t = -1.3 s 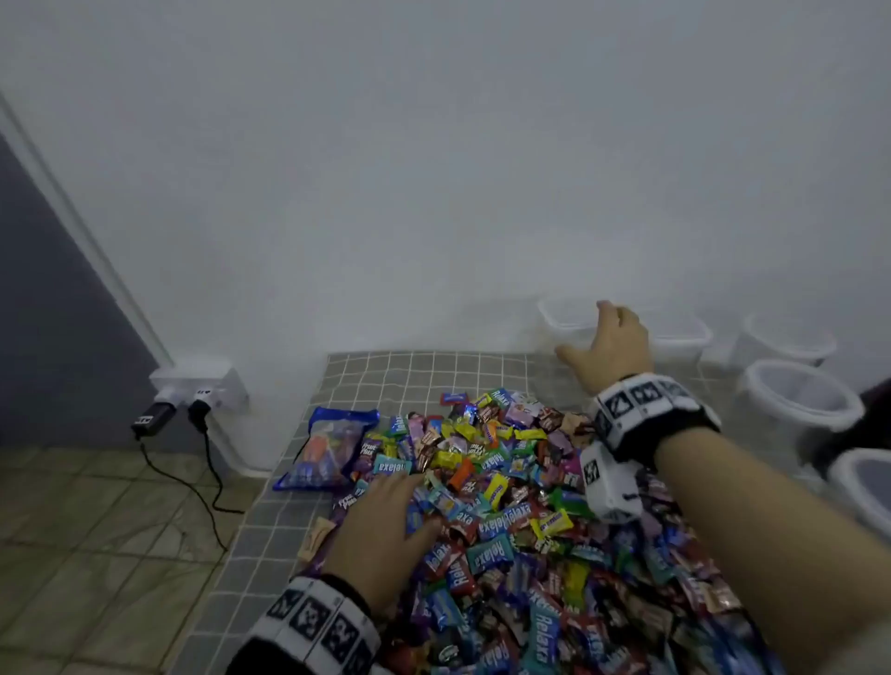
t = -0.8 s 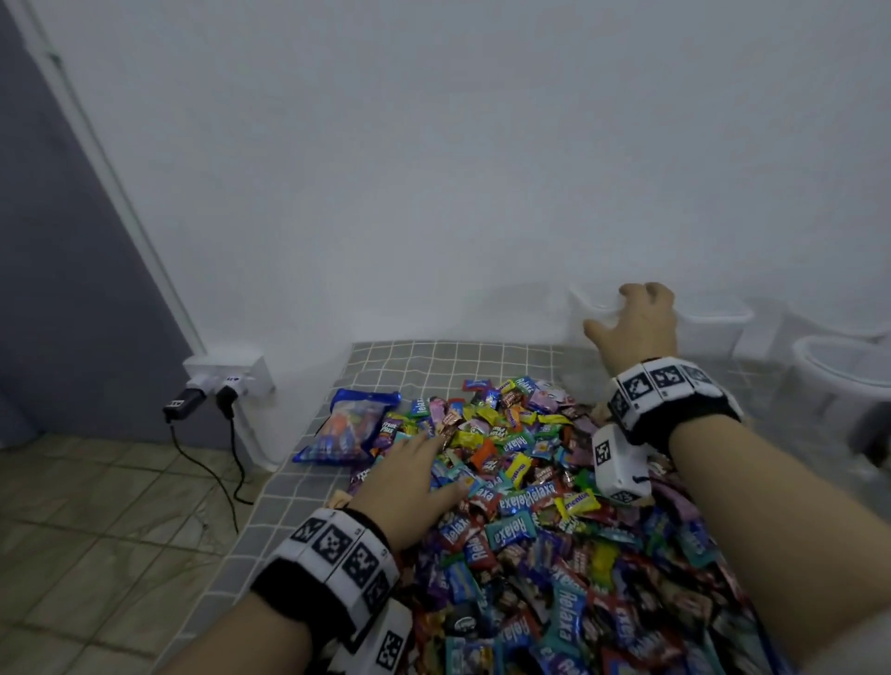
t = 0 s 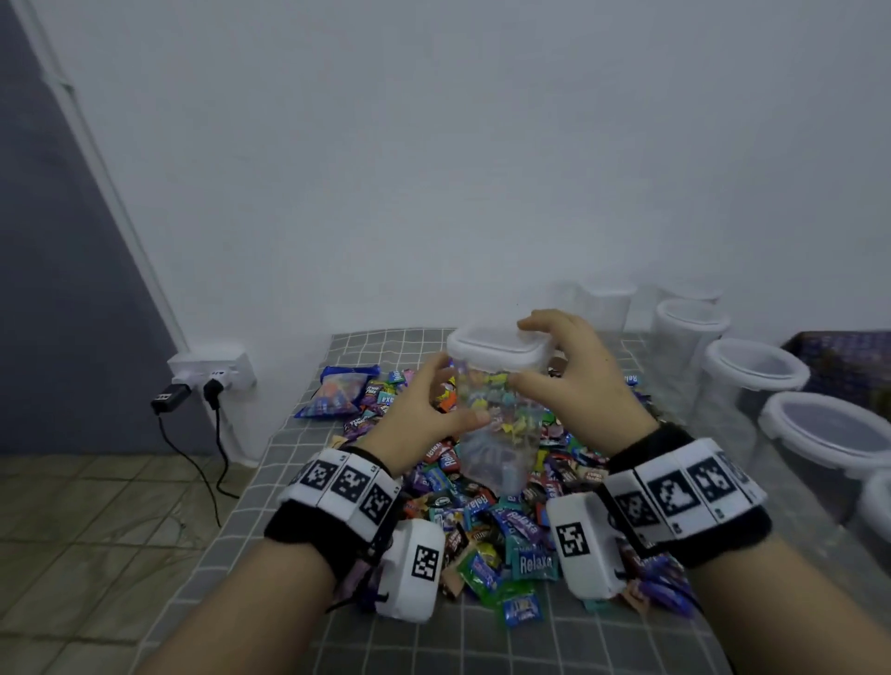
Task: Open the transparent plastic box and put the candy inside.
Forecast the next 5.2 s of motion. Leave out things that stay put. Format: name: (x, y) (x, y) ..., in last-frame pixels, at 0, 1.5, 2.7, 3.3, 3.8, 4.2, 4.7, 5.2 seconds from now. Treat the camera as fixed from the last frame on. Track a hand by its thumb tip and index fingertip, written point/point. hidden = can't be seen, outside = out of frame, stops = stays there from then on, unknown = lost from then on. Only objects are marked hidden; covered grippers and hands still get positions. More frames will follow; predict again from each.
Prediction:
clear square plastic box: (497, 425) (493, 537) (492, 540) (482, 543) (483, 547) stops
square clip-on plastic lid: (498, 347) (493, 458) (491, 461) (483, 462) (480, 470) (481, 470) stops
left hand: (498, 412)/(463, 350) (500, 551)/(479, 436) (446, 440)/(444, 464) (425, 460)/(438, 503) (445, 463)/(435, 502) (442, 462)/(436, 486) (445, 463)/(440, 476) (447, 464)/(446, 465)
right hand: (509, 373)/(512, 323) (517, 444)/(526, 457) (517, 452)/(541, 470) (506, 448)/(499, 446) (509, 435)/(506, 465) (503, 441)/(520, 460) (509, 447)/(533, 463) (502, 471)/(482, 424)

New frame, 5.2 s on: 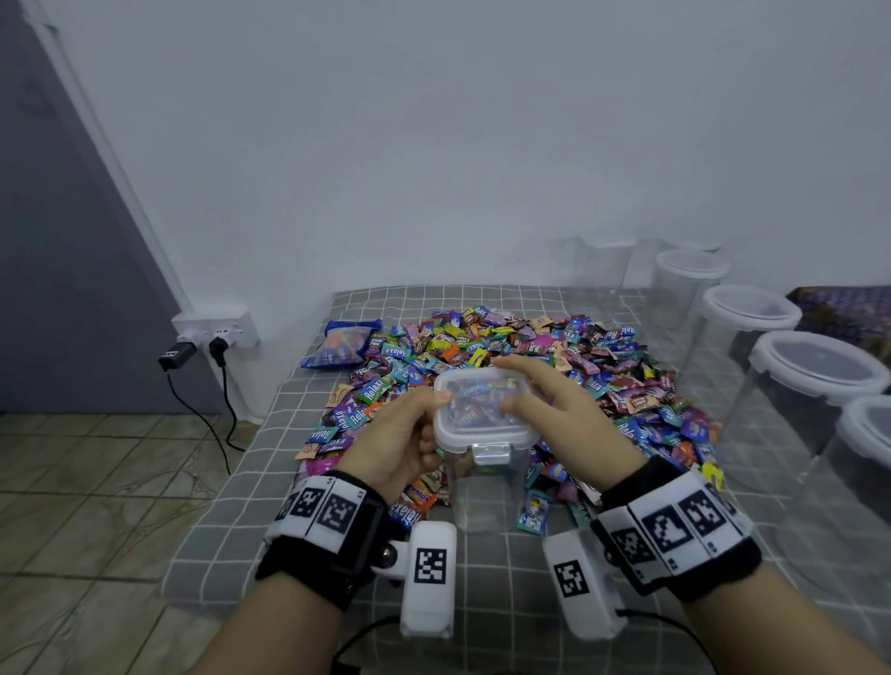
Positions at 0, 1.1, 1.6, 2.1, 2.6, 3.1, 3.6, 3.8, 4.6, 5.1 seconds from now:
square clip-on plastic lid: (484, 406) (534, 359) (669, 497) (600, 534) (580, 507) (581, 519) stops
handful of candy with yellow and pink wrappers: hidden hidden hidden hidden hidden hidden hidden hidden (510, 360) (517, 331)
handful of mixed wrapped candy: hidden hidden hidden hidden hidden hidden hidden hidden (438, 358) (450, 329)
left hand: (451, 396)/(450, 399) (494, 482)/(474, 392) (502, 485)/(476, 396) (511, 487)/(479, 396) (510, 486)/(476, 394) (439, 435)/(436, 380) (464, 396)/(447, 340) (465, 401)/(450, 340) (440, 372)/(437, 365) (456, 332)/(450, 327)
right hand: (503, 398)/(485, 359) (519, 399)/(549, 327) (667, 556)/(669, 461) (594, 570)/(597, 488) (579, 547)/(587, 467) (546, 425)/(552, 369) (509, 387)/(520, 334) (508, 392)/(509, 340) (510, 379)/(502, 356) (512, 351)/(527, 342)

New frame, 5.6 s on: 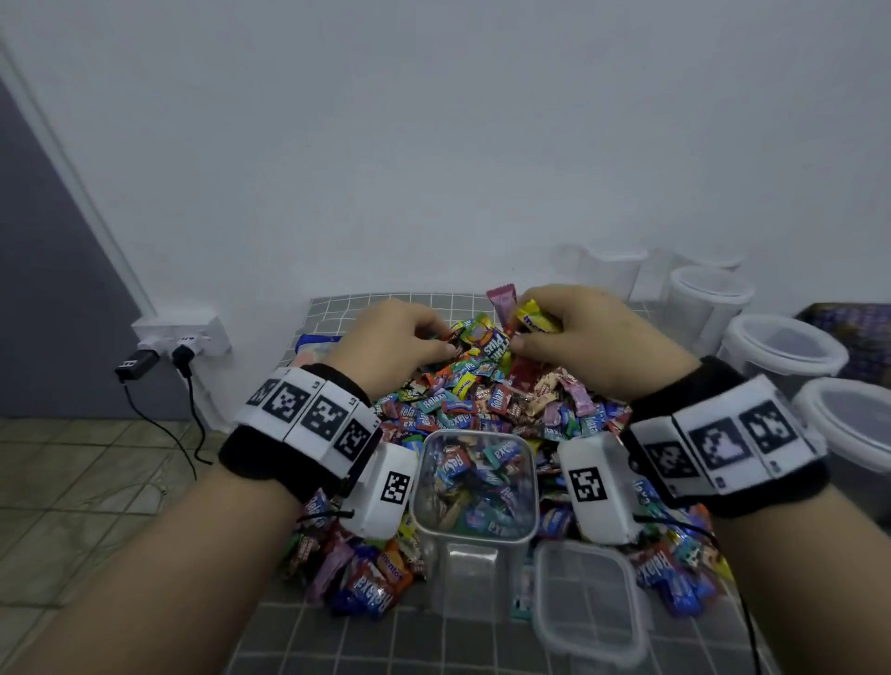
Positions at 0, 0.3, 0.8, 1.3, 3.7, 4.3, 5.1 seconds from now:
handful of candy with yellow and pink wrappers: (526, 319) (510, 372) (500, 439) (460, 598) stops
handful of mixed wrapped candy: (454, 337) (448, 348) (445, 370) (451, 389) hidden hidden hidden
handful of mixed wrapped candy: hidden hidden hidden hidden hidden (501, 436) (509, 409)
handful of mixed wrapped candy: hidden hidden hidden hidden hidden (415, 427) (418, 390)
left hand: (456, 345)/(454, 336) (448, 357)/(449, 348) (455, 382)/(455, 368) (457, 397)/(460, 381) (426, 469)/(419, 465) (429, 427)/(413, 434) (441, 391)/(422, 409)
right hand: (507, 335)/(526, 335) (481, 395)/(485, 389) (468, 468)/(463, 452) (464, 488)/(451, 462) (483, 476)/(489, 466) (496, 439)/(494, 444) (502, 406)/(493, 409)

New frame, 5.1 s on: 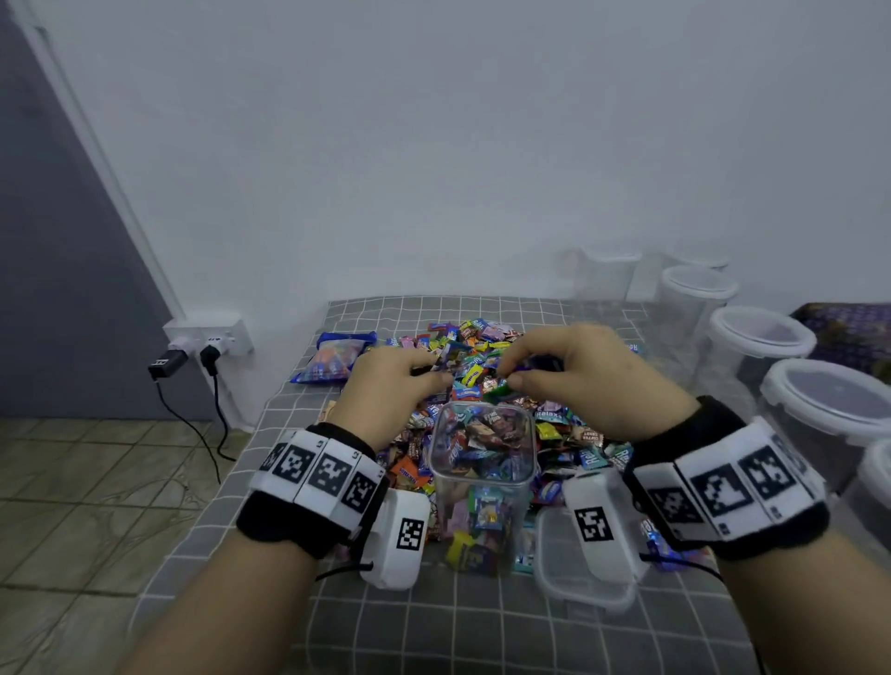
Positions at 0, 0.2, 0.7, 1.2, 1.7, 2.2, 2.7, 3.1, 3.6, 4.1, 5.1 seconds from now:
handful of mixed wrapped candy: (510, 379) (484, 424) hidden hidden hidden hidden hidden hidden hidden hidden hidden
handful of mixed wrapped candy: (432, 370) (430, 371) (424, 370) (469, 384) hidden hidden hidden hidden hidden hidden hidden
handful of mixed wrapped candy: hidden hidden hidden hidden hidden hidden hidden hidden (571, 415) (565, 387) (480, 431)
handful of candy with teal wrapper: hidden hidden hidden hidden hidden hidden hidden hidden (371, 423) (391, 388) (434, 350)
left hand: (452, 371)/(435, 388) (452, 375)/(433, 393) (447, 368)/(443, 384) (491, 382)/(502, 383) (493, 404)/(510, 396) (332, 403)/(333, 407) (365, 444)/(336, 430) (394, 456)/(363, 411) (376, 436)/(368, 434) (401, 390)/(394, 399) (452, 358)/(458, 356)
right hand: (504, 377)/(496, 379) (473, 420)/(464, 420) (456, 443)/(455, 393) (479, 507)/(494, 399) (476, 504)/(490, 400) (488, 503)/(502, 382) (582, 419)/(615, 387) (557, 443)/(576, 395) (576, 424)/(569, 420) (566, 398)/(561, 396) (481, 426)/(458, 414)

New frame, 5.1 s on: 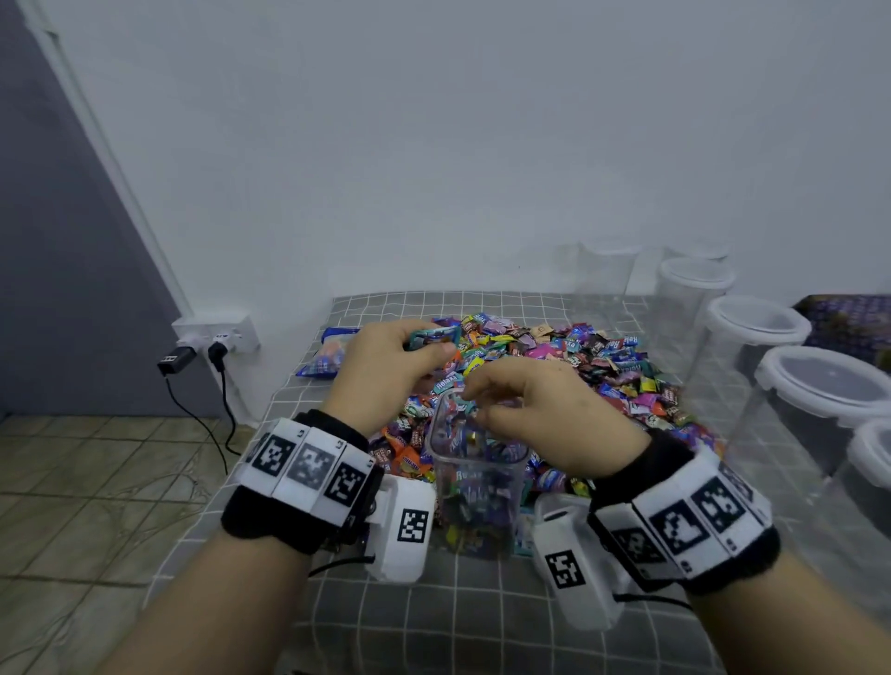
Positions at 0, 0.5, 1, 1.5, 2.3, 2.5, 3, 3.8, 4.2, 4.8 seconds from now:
handful of candy with teal wrapper: (433, 338) (452, 341) (476, 414) hidden hidden hidden hidden hidden hidden hidden
handful of candy with red and brown wrappers: hidden hidden hidden hidden hidden hidden (564, 413) (563, 379) (535, 351) (486, 447)
handful of mixed wrapped candy: hidden hidden hidden hidden hidden hidden (400, 424) (405, 386) (421, 371) (428, 368)
left hand: (451, 346)/(456, 344) (474, 352)/(481, 343) (502, 395)/(517, 381) (449, 344)/(469, 343) (387, 432)/(354, 407) (401, 418)/(364, 394) (404, 433)/(401, 414) (409, 387)/(407, 386) (425, 377)/(426, 385) (438, 370)/(436, 379)
right hand: (478, 410)/(456, 399) (475, 482)/(498, 376) (475, 483)/(495, 380) (482, 476)/(495, 382) (581, 416)/(629, 390) (558, 407)/(601, 392) (560, 420)/(559, 399) (559, 391)/(556, 393) (521, 362)/(523, 367) (486, 409)/(471, 374)

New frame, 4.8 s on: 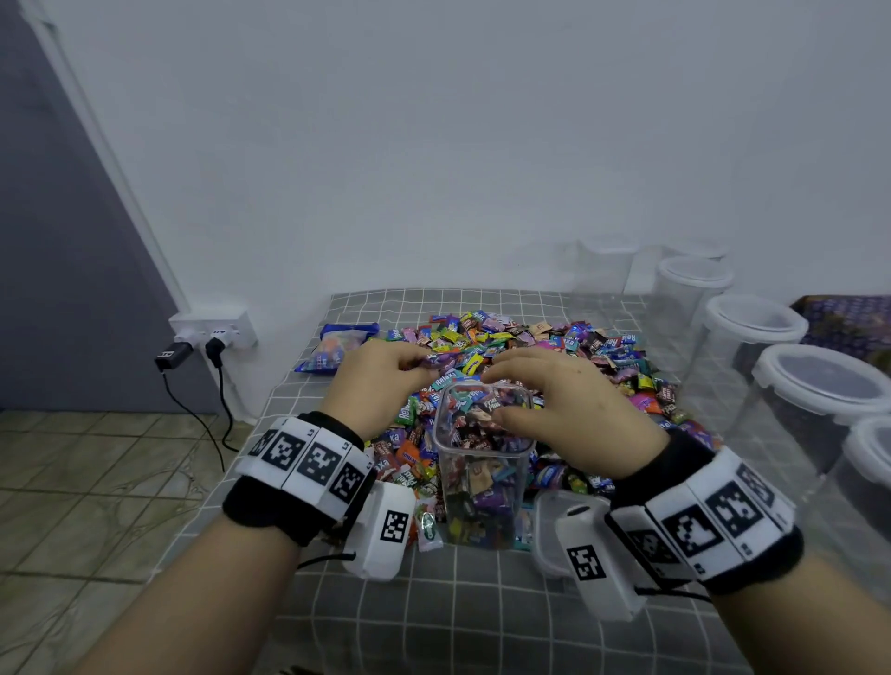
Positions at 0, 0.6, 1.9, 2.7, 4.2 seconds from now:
handful of mixed wrapped candy: (429, 363) (474, 382) hidden hidden hidden
left hand: (439, 365)/(437, 374) (485, 389)/(495, 376) (430, 371)/(435, 354) (409, 498)/(407, 422) (407, 394)/(397, 405)
right hand: (487, 405)/(472, 370) (487, 473)/(495, 374) (495, 498)/(489, 393) (551, 479)/(545, 405) (561, 402)/(589, 403)

